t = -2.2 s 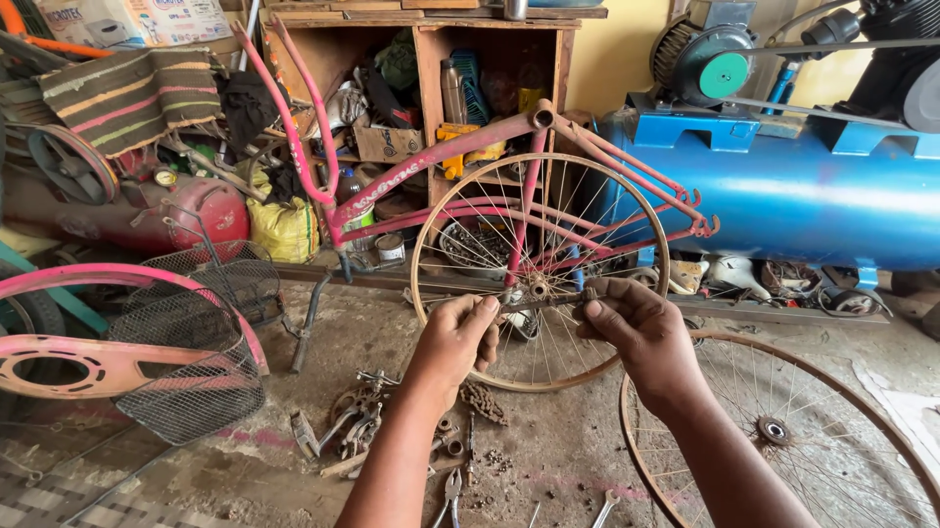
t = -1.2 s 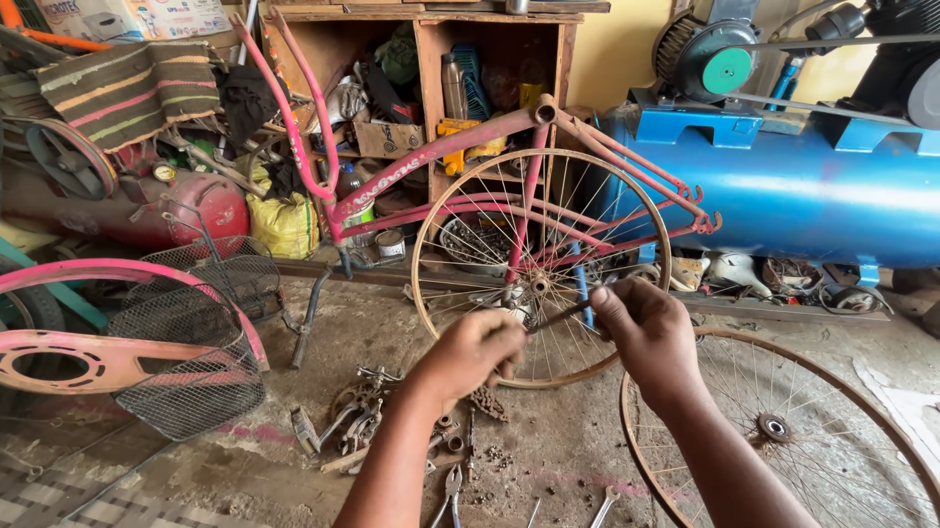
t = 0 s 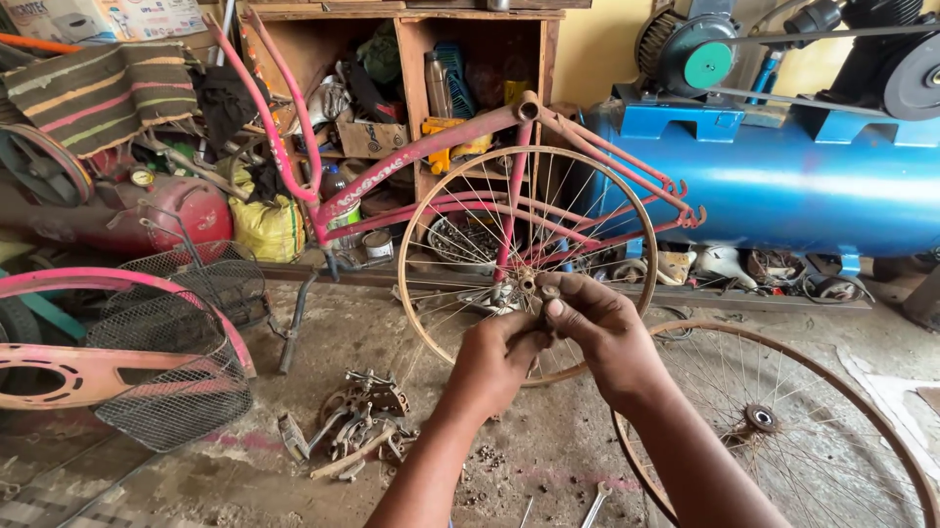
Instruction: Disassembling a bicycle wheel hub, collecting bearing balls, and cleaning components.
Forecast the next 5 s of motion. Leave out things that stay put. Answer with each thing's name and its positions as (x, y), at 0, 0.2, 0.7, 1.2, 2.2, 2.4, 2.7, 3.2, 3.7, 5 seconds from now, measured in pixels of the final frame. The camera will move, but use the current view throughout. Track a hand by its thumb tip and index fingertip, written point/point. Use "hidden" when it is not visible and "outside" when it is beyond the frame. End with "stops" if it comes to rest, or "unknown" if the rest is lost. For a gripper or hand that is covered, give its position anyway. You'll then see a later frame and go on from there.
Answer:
dark hub axle with cone nut: (545, 318) (545, 317) (548, 324) (547, 328) (549, 329) (554, 332) (551, 343) (581, 408) (563, 365) (531, 304)
left hand: (548, 339)/(550, 335) (548, 345)/(544, 336) (559, 349)/(562, 345) (551, 342)/(553, 341) (560, 346)/(542, 335) (563, 345)/(559, 334) (553, 368)/(538, 364) (573, 427)/(565, 419) (566, 385)/(555, 381) (523, 319)/(516, 308)
right hand: (552, 307)/(541, 285) (554, 307)/(543, 283) (556, 305)/(545, 286) (556, 308)/(544, 287) (559, 303)/(572, 303) (562, 306)/(574, 303) (569, 329)/(564, 336) (587, 525)/(593, 523) (591, 481)/(598, 481) (568, 295)/(568, 293)

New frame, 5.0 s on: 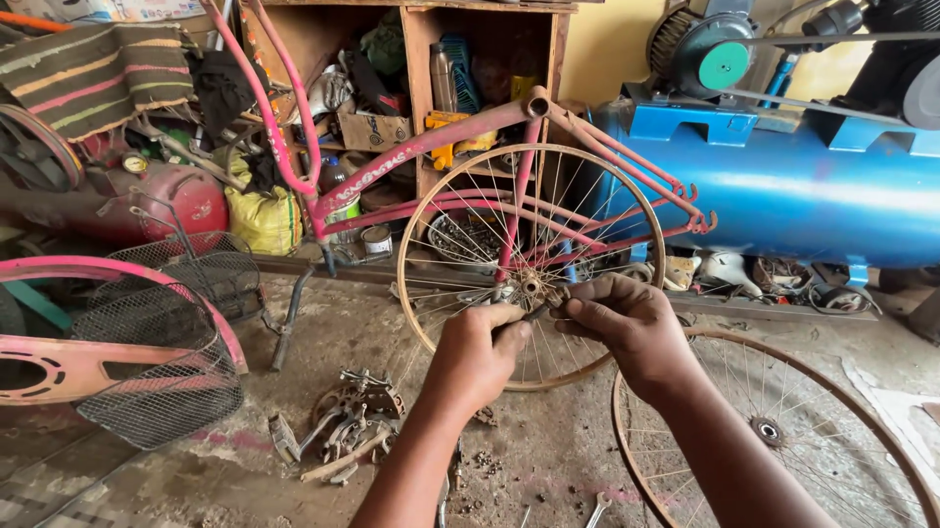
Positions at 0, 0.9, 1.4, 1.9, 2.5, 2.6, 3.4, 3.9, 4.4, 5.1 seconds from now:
dark hub axle with cone nut: (538, 311) (528, 324) (533, 330) (541, 337) (545, 339) (545, 338) (538, 357) (487, 353) hidden hidden
left hand: (528, 327)/(521, 315) (523, 341)/(521, 326) (541, 348)/(529, 335) (560, 365)/(545, 351) (561, 361)/(544, 356) (562, 358)/(548, 351) (549, 368)/(539, 361) (485, 385)/(476, 379) (401, 379)/(382, 371) (415, 292)/(468, 246)
right hand: (579, 303)/(579, 300) (556, 317)/(560, 307) (557, 309)/(542, 293) (549, 318)/(537, 305) (552, 316)/(544, 298) (552, 315)/(543, 301) (549, 308)/(540, 297) (494, 327)/(491, 312) (475, 350)/(480, 333) (457, 406)/(467, 342)

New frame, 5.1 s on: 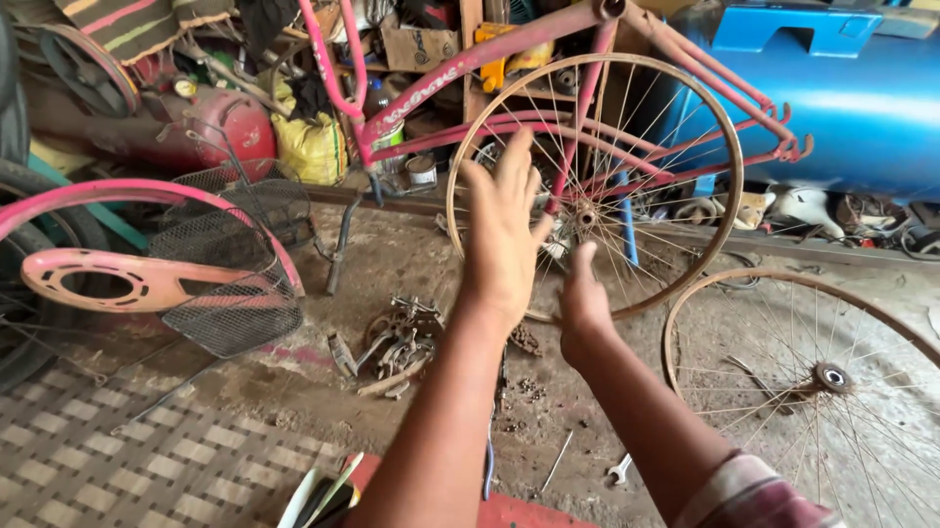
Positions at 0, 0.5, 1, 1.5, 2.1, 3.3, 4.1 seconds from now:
blue-handled pliers: (491, 447) (491, 447) (491, 447) (491, 447) (491, 447) (491, 447) (487, 421)
left hand: (472, 176)/(524, 137) (523, 180)/(539, 139) (548, 179)/(612, 141) (675, 215)/(654, 211) (667, 365)/(635, 328) (458, 385)/(444, 344) (375, 383)/(365, 375)
right hand: (506, 304)/(516, 244) (569, 224)/(548, 202) (598, 223)/(602, 174) (765, 232)/(749, 200) (757, 333)/(763, 299) (478, 358)/(496, 327) (482, 440)/(506, 424)

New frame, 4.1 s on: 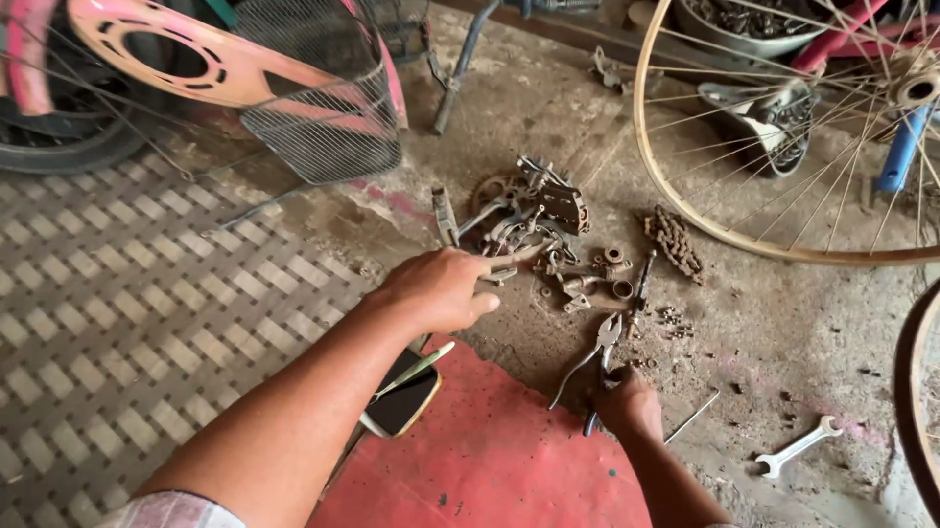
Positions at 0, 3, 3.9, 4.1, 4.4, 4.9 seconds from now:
blue-handled pliers: (596, 367) (492, 396) (642, 373) (673, 402) (691, 391) (706, 386)
silver open-end wrench: (799, 446) (799, 446) (799, 446) (799, 446) (786, 432) (807, 431)
left hand: (492, 308)/(478, 290) (439, 244)/(439, 241) (659, 342)/(655, 357) (690, 404)/(674, 401) (697, 402)/(677, 393) (697, 385)/(678, 384)
right hand: (587, 387)/(618, 376) (505, 412)/(508, 397) (710, 353)/(708, 333) (774, 404)/(781, 402) (779, 417)/(816, 416) (797, 412)/(804, 407)

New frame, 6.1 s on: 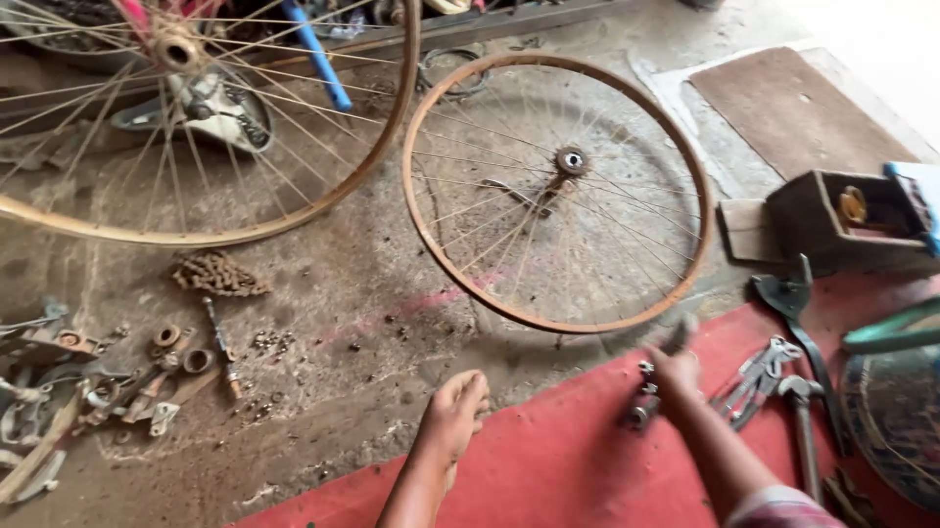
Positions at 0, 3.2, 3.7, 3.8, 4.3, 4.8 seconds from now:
blue-handled pliers: (676, 346) (651, 344) hidden hidden hidden hidden
bent metal tire lever: (515, 195) (515, 195) (380, 266) (386, 268) (366, 268) (346, 268)
left hand: (478, 380)/(483, 377) (408, 428)/(401, 416) unknown
right hand: (642, 349)/(654, 360) (474, 313)/(484, 293) (396, 256)/(403, 231) (434, 277)/(429, 272) (414, 265)/(434, 273) (404, 307)/(392, 305)

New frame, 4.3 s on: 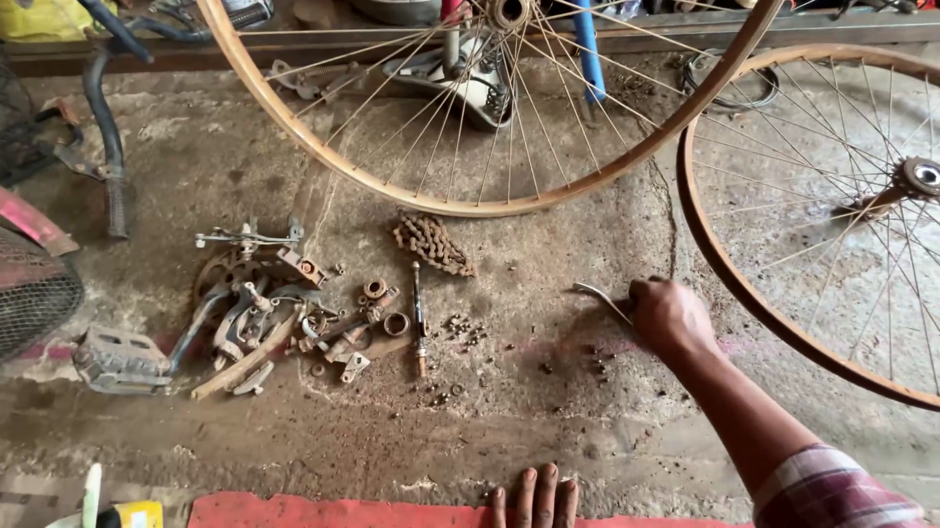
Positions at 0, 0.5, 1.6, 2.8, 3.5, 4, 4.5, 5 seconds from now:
bent metal tire lever: (608, 304) (640, 319) stops
slim axle with rusty end: (419, 318) (419, 318) (419, 318) (419, 318) (419, 318) (419, 311) (395, 306) (377, 306)
left hand: (568, 503)/(566, 479) (572, 499)/(566, 477) (562, 518)/(564, 472) (531, 466)/(502, 430) (499, 385)/(439, 372) (414, 362)/(411, 374) (430, 340)/(420, 325) (403, 325)/(412, 329)
right hand: (620, 298)/(639, 314) (596, 343)/(581, 334) (648, 392)/(654, 381) (558, 393)/(560, 369) (556, 395)/(560, 371) (557, 397)/(560, 370) stops

